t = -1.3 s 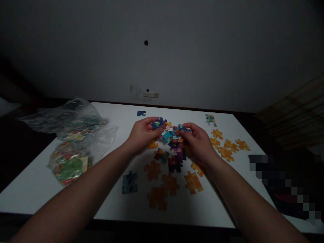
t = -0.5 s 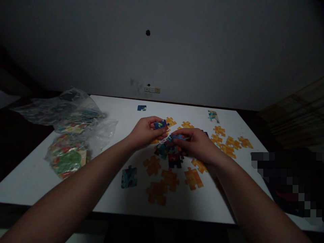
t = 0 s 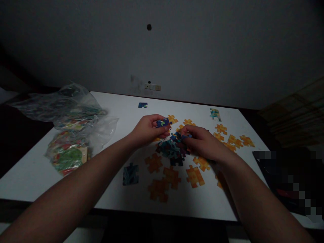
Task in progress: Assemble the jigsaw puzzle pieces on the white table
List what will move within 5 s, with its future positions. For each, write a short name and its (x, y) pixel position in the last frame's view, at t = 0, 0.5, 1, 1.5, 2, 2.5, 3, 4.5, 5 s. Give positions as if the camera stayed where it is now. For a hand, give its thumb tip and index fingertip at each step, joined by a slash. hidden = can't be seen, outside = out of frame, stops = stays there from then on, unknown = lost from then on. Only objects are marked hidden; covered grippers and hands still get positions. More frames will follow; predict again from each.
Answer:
navy blue puzzle piece with a pale streak: (184, 136) (182, 137) (180, 138) (178, 139) (178, 139) (178, 139) (178, 139) hidden hidden
light blue patterned puzzle piece: (172, 146) (172, 146) (173, 133) (182, 130) (180, 130) (183, 162) stops
blue and turquoise puzzle piece: hidden hidden hidden hidden hidden hidden (194, 136) (183, 130) (183, 130)
right hand: (183, 141)/(183, 142) (173, 153)/(175, 147) (173, 135)/(176, 134) (180, 132)/(181, 131) (179, 132)/(180, 129) (186, 137)/(185, 141) (193, 144)/(189, 132) (180, 134)/(180, 127) (180, 132)/(181, 127)

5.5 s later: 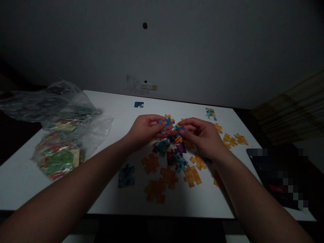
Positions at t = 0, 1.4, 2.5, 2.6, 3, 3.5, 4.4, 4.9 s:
blue and turquoise puzzle piece: (180, 128) (180, 126) (179, 128) (178, 129) (177, 132) (177, 132) (179, 131) (173, 134)
right hand: (177, 132)/(177, 126) (177, 131)/(180, 126) (175, 135)/(178, 128) (174, 136)/(177, 128) (172, 139)/(176, 132) (172, 140)/(176, 133) (175, 138)/(180, 133) (170, 140)/(181, 132)

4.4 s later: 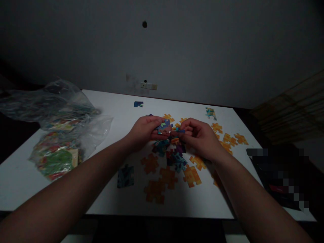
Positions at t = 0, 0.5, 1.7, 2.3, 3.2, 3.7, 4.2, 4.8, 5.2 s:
dark blue puzzle piece with yellow marks: (164, 126) (168, 126) (156, 120) (158, 116) (157, 118) (161, 117) (159, 120) (159, 120) (163, 122)
blue and turquoise puzzle piece: (179, 131) (172, 134) (202, 152) stops
turquoise puzzle piece with white marks: hidden hidden (160, 147) (176, 126) hidden hidden (173, 137) stops
teal puzzle piece with orange stripes: hidden hidden hidden (160, 149) (161, 146) (164, 138) (158, 146) stops
left hand: (164, 121)/(167, 121) (168, 123)/(172, 123) (160, 123)/(160, 119) (160, 118)/(158, 114) (161, 117)/(160, 117) (162, 116)/(162, 113) (161, 119)/(162, 117) (160, 119)/(161, 118) (163, 121)/(165, 119)
right hand: (174, 138)/(180, 133) (170, 140)/(181, 132) (170, 148)/(159, 137) (175, 125)/(175, 131) (161, 145)/(165, 145) (166, 133)/(172, 135) (178, 166)/(173, 152) (164, 152)/(164, 144) (167, 138)/(171, 134)

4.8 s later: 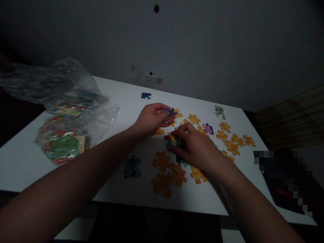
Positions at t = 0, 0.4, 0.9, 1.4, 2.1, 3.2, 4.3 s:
dark blue puzzle piece with yellow marks: (169, 113) (173, 115) (176, 114) (175, 114) (172, 126) hidden (142, 107)
blue and orange puzzle piece: hidden (188, 131) (191, 131) (199, 141) (197, 142) (197, 128) (189, 133)
left hand: (170, 112)/(171, 112) (174, 114)/(176, 112) (182, 119)/(181, 111) (181, 126)/(180, 113) (179, 132)/(176, 127) unknown
right hand: (171, 146)/(171, 138) (177, 133)/(181, 128) (179, 134)/(193, 126) (192, 123)/(187, 133) (201, 150)/(202, 152) (202, 132)/(203, 139) (193, 138)/(195, 144)

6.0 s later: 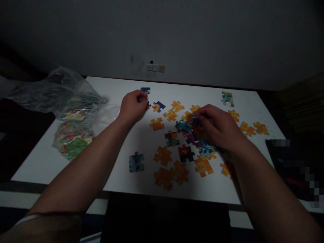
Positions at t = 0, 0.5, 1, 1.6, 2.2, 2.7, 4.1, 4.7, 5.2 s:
light blue patterned puzzle piece: (205, 148) (205, 148) (203, 143) (227, 123) (229, 120) (246, 117) hidden hidden hidden
blue and turquoise puzzle piece: (218, 142) (218, 142) (218, 142) (218, 142) (218, 142) (218, 142) (229, 130) (317, 114) (227, 143)
blue and orange puzzle piece: (196, 122) (218, 118) hidden hidden hidden hidden hidden hidden hidden
left hand: (145, 101)/(148, 98) (146, 102)/(148, 97) (147, 103)/(146, 98) (146, 102)/(146, 99) (147, 100)/(146, 96) (149, 101)/(147, 97) (153, 107)/(155, 103) (156, 109)/(156, 106) (180, 130)/(187, 124)
right hand: (201, 120)/(194, 120) (224, 118)/(226, 125) (200, 149)/(201, 141) (229, 115)/(221, 113) (233, 115)/(228, 112) (250, 112)/(242, 110) (231, 129)/(230, 125) outside (224, 137)/(217, 137)

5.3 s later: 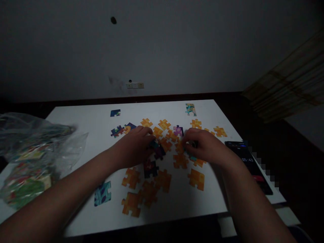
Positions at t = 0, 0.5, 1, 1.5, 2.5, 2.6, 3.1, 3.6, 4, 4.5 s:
blue and turquoise puzzle piece: (192, 154) (183, 158) stops
turquoise puzzle piece with white marks: (154, 144) (154, 145) (152, 146) (138, 148) (120, 160) stops
purple puzzle piece: (159, 152) (159, 152) (160, 150) (184, 139) (192, 131) (188, 134) (188, 127) (186, 144) stops
left hand: (152, 150)/(156, 143) (146, 153)/(149, 148) (148, 153)/(152, 145) (134, 155)/(139, 146) (123, 166)/(127, 156) (124, 165)/(128, 155) (98, 148)/(105, 148) (94, 143)/(98, 145) (107, 147)/(107, 144) (122, 135)/(127, 125)
right hand: (187, 146)/(182, 146) (179, 146)/(177, 146) (165, 160)/(160, 150) (184, 147)/(185, 136) (189, 138)/(194, 132) (187, 140)/(192, 135) (187, 134)/(191, 126) (182, 152)/(187, 141) (183, 152)/(185, 147) (186, 150)/(187, 151)

